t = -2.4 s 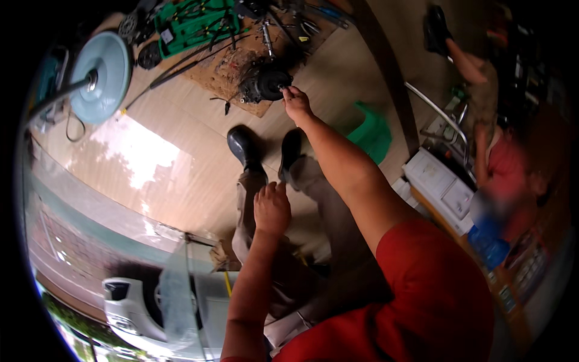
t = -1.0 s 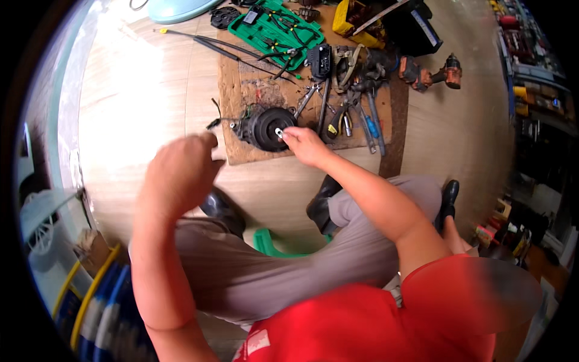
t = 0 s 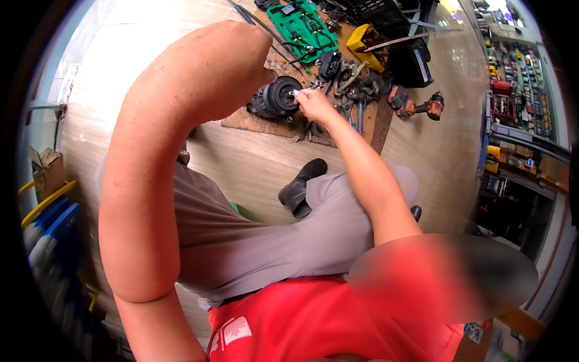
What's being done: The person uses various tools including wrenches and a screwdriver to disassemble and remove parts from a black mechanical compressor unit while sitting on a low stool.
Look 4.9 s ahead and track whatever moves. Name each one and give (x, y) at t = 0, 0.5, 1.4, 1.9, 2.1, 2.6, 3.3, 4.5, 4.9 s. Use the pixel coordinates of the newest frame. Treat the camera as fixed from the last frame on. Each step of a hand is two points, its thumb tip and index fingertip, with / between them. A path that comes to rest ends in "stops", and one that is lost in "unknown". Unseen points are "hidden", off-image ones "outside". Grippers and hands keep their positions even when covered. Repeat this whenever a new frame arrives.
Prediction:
black compressor unit with pulley: (275, 98) (275, 98) (279, 94) (280, 86) (284, 86) (279, 86) (283, 81) (273, 76) (279, 82)
silver L-shaped socket wrench: (294, 93) (293, 93) (317, 99) (324, 76) (323, 75) (317, 58) (344, 63) (328, 36) (336, 47)
long dark metal bar: (308, 129) (308, 129) (308, 129) (308, 129) (308, 129) (308, 129) (323, 104) (335, 79) (321, 86)
left hand: (258, 72)/(250, 57) (257, 82)/(254, 62) (290, 104)/(297, 81) (296, 88)/(300, 70) (299, 86)/(300, 65) (297, 76)/(297, 58) (302, 64)/(300, 56) (285, 49)/(277, 46) (283, 58)/(282, 55)
right hand: (293, 93)/(294, 105) (291, 94)/(294, 97) (290, 102)/(291, 99) (297, 94)/(300, 90) (303, 99)/(306, 97) (310, 89)/(310, 83) (316, 109)/(321, 111) (313, 89)/(309, 94) (310, 105)/(309, 113)

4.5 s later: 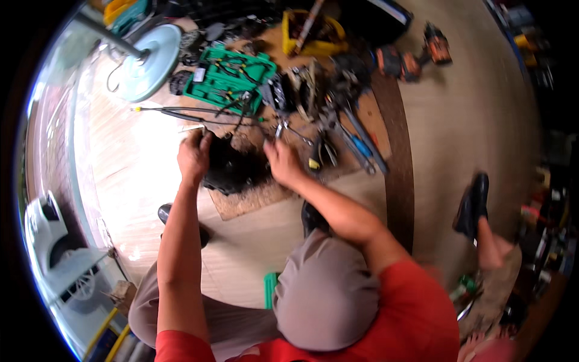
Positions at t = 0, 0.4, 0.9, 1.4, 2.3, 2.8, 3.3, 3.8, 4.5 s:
black compressor unit with pulley: (224, 163) (229, 170) (221, 186) (229, 187) (234, 166) (236, 154) (247, 160) stops
silver L-shaped socket wrench: (193, 129) (197, 146) (197, 146) (191, 150) (266, 144) (251, 126) (283, 144) (285, 131) (284, 129)
long dark metal bar: (265, 135) (270, 142) (281, 130) (289, 134) stops
left hand: (210, 136)/(206, 134) (211, 150)/(211, 145) (229, 189)/(202, 168) (255, 199)/(211, 195) (231, 177)/(217, 143) (249, 133)/(244, 112) (291, 155)/(280, 138) stops
right hand: (260, 155)/(265, 159) (280, 162)/(288, 166) (288, 141)/(296, 135) (223, 153)/(222, 146) (268, 154)/(273, 162) (259, 133)/(268, 146) (294, 161)/(296, 174) (314, 158)/(310, 155) (303, 156)/(300, 152)

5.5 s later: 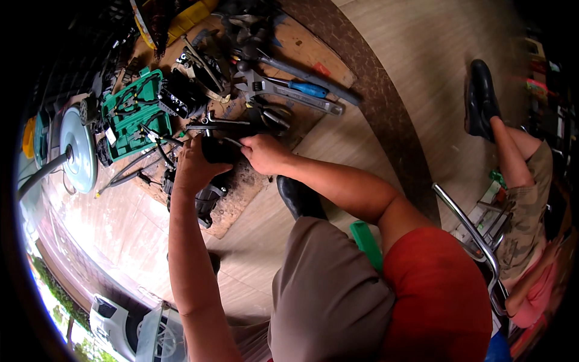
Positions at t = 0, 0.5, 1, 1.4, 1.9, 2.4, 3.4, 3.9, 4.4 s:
black compressor unit with pulley: (208, 178) (208, 178) (206, 178) (196, 179) (199, 183) (199, 183) (215, 183) (216, 187) (220, 195)
silver L-shaped socket wrench: (234, 142) (233, 142) (233, 143) (232, 144) (231, 142) (239, 144) (203, 127) (210, 129) (219, 138)
long dark metal bar: (223, 128) (223, 128) (223, 128) (223, 128) (223, 128) (225, 123) (236, 145) (167, 180) (249, 142)
left hand: (227, 168)/(202, 134) (227, 168)/(201, 134) (226, 167)/(202, 133) (230, 153)/(221, 132) (227, 147)/(220, 134) (221, 143)/(215, 132) (198, 136)/(188, 141) (203, 139)/(190, 143) (195, 147)/(192, 147)
right hand: (241, 148)/(240, 145) (237, 151)/(241, 152) (243, 154)/(237, 144) (241, 154)/(237, 143) (234, 147)/(229, 140) (258, 131)/(258, 125) (256, 174)/(264, 173) (212, 203)/(221, 194) (267, 171)/(275, 172)

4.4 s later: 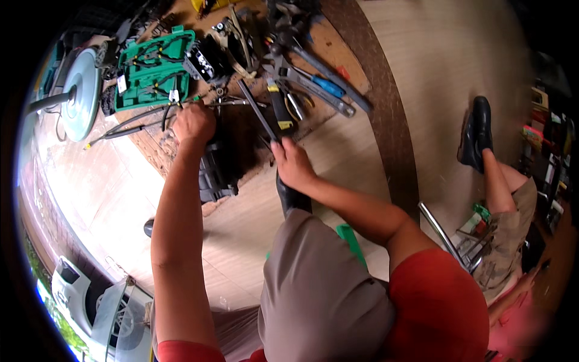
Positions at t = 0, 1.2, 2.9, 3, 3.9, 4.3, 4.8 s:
black compressor unit with pulley: (215, 161) (205, 152) (200, 180) (198, 179) (195, 180) (194, 181) (188, 180)
silver L-shaped socket wrench: (228, 103) (220, 113) (231, 172) (227, 165) (239, 196) (214, 189) (209, 186)
long dark metal bar: (259, 112) (265, 86) stops
left hand: (203, 105)/(198, 106) (188, 119)/(184, 119) (241, 174)/(192, 192) (241, 173)/(192, 192) (220, 183)/(184, 183) (216, 184)/(181, 168) (212, 180)/(172, 167)
right hand: (272, 141)/(279, 145) (207, 104)/(215, 121) (233, 178)/(245, 180) (231, 173)/(244, 175) (218, 192)/(235, 196) (206, 200)/(229, 196) (207, 196)/(228, 201)

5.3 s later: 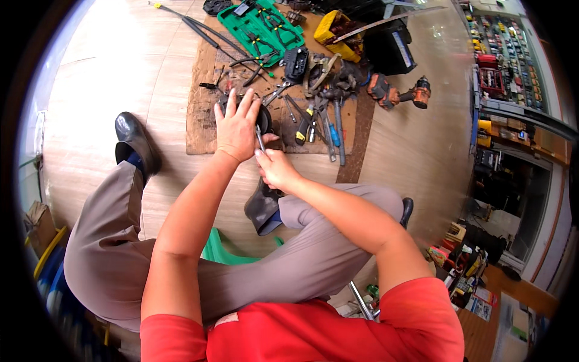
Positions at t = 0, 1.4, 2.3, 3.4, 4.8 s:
black compressor unit with pulley: (246, 116) (244, 114) (242, 123) (233, 118) (244, 117)
silver L-shaped socket wrench: (261, 140) (256, 130) (285, 143) (275, 116) (268, 111)
left hand: (273, 134)/(258, 99) (261, 118)/(254, 88) (278, 128)/(267, 101) (270, 115)/(253, 90) (262, 99)/(257, 84)
right hand: (256, 151)/(258, 164) (253, 147)/(259, 151) (280, 148)/(285, 138) (282, 134)/(285, 131) (272, 126)/(279, 123)

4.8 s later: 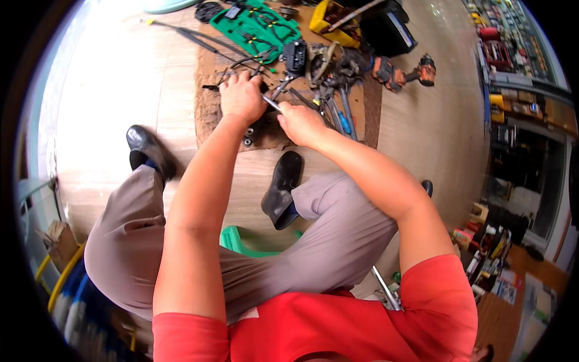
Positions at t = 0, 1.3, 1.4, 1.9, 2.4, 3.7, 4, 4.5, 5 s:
silver L-shaped socket wrench: (273, 104) (270, 111) (268, 109) (268, 107) (281, 126) (296, 130) (287, 131) (289, 130) (294, 114)
long dark metal bar: (306, 101) (302, 100) (304, 99) (286, 153) (258, 248) hidden (268, 238) (315, 170) (319, 97)
left hand: (266, 94)/(259, 79) (262, 93)/(256, 80) (261, 91)/(255, 79) (262, 91)/(256, 79) (270, 106)/(265, 93) (276, 116)/(271, 103) (274, 115)/(267, 102) (276, 117)/(271, 103) (271, 127)/(274, 107)
right hand: (280, 118)/(286, 115) (319, 119)/(318, 115) (322, 117)/(321, 116) (318, 164)/(314, 161) (303, 255)/(298, 246) (320, 195)/(323, 194) (306, 233)/(311, 230) (333, 177)/(332, 174) (332, 111)/(337, 112)

